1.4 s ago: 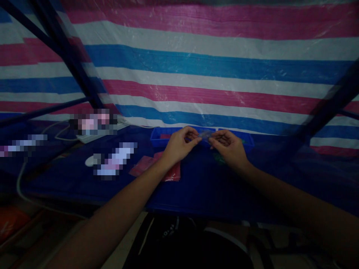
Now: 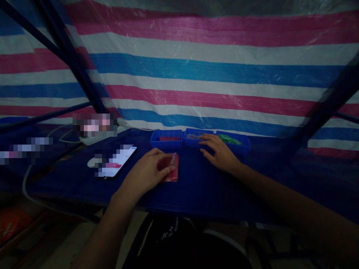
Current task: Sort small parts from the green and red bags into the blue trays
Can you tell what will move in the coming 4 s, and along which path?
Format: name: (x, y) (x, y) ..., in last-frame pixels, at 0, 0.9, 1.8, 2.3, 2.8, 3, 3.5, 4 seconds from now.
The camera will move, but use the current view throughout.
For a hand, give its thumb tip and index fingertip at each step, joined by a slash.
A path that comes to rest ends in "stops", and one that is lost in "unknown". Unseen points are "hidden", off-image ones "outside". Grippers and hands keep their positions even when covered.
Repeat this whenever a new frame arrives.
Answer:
small red plastic bag: (142, 168) (145, 169) (198, 142) (199, 145) (204, 143) (196, 144) (195, 146) (201, 143)
left hand: (173, 166)/(173, 158) (150, 176)/(149, 166) (200, 139)/(200, 127) (196, 147)/(197, 136) (196, 145)/(196, 143) (203, 155)/(201, 148) (194, 149)/(197, 134) (201, 152)/(200, 131)
right hand: (203, 151)/(198, 145) (202, 152)/(197, 146) (204, 145)/(204, 143) (202, 148)/(202, 145) (204, 145)/(208, 143) (203, 146)/(201, 145) (203, 147)/(205, 136) (205, 146)/(206, 143)

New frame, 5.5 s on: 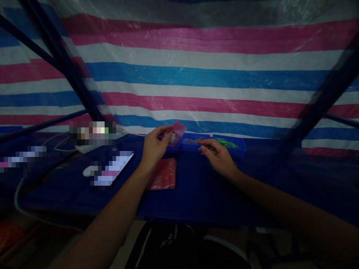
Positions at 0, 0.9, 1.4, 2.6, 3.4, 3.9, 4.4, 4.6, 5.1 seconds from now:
small red plastic bag: (176, 133) (171, 142) (162, 143) stops
small bag of green parts: hidden hidden hidden (198, 147) (200, 146) (188, 152) (192, 151) (194, 150) (195, 150)
left hand: (171, 134)/(172, 129) (171, 143)/(172, 146) (185, 147)/(188, 148) (195, 153)/(196, 145) (198, 157)/(201, 152) (195, 155)/(195, 151) (196, 155)/(198, 143) stops
right hand: (203, 148)/(200, 144) (203, 163)/(208, 160) (196, 175)/(189, 172) (200, 154)/(203, 146) (202, 151)/(206, 144) (197, 160)/(194, 153) (199, 156)/(197, 148) (201, 150)/(201, 151) (199, 155)/(200, 150)

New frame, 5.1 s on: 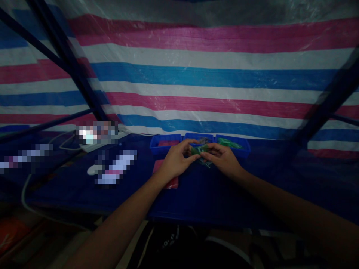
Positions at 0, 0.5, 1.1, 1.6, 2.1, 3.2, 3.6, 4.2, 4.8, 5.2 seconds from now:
small bag of green parts: (199, 150) (202, 147) (201, 150) (200, 151) (202, 149) (201, 149) (227, 133) (224, 141) (231, 143) (231, 143)
small bag of green parts: (205, 162) (205, 162) (205, 162) (205, 162) (205, 162) (205, 162) (207, 163) (202, 165) (201, 152) (205, 150)
left hand: (200, 156)/(200, 143) (199, 150)/(200, 139) (198, 151)/(193, 144) (201, 155)/(198, 145) (199, 151)/(200, 145) (198, 153)/(196, 140) (203, 170)/(210, 161) (201, 167)/(205, 165) (200, 155)/(200, 150) (198, 154)/(199, 141)
right hand: (203, 156)/(203, 150) (207, 151)/(207, 148) (202, 157)/(203, 147) (203, 155)/(202, 151) (205, 152)/(205, 146) (203, 155)/(203, 146) (227, 135)/(221, 128) (218, 141)/(218, 139) (204, 158)/(203, 153) (207, 151)/(209, 146)

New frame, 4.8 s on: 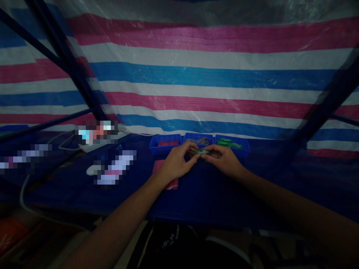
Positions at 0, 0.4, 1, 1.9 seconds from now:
left hand: (199, 155)/(200, 150) (198, 154)/(199, 141) (197, 153)/(196, 147) (198, 154)/(201, 153)
right hand: (203, 158)/(202, 153) (206, 151)/(209, 146) (204, 155)/(205, 147) (205, 154)/(207, 142)

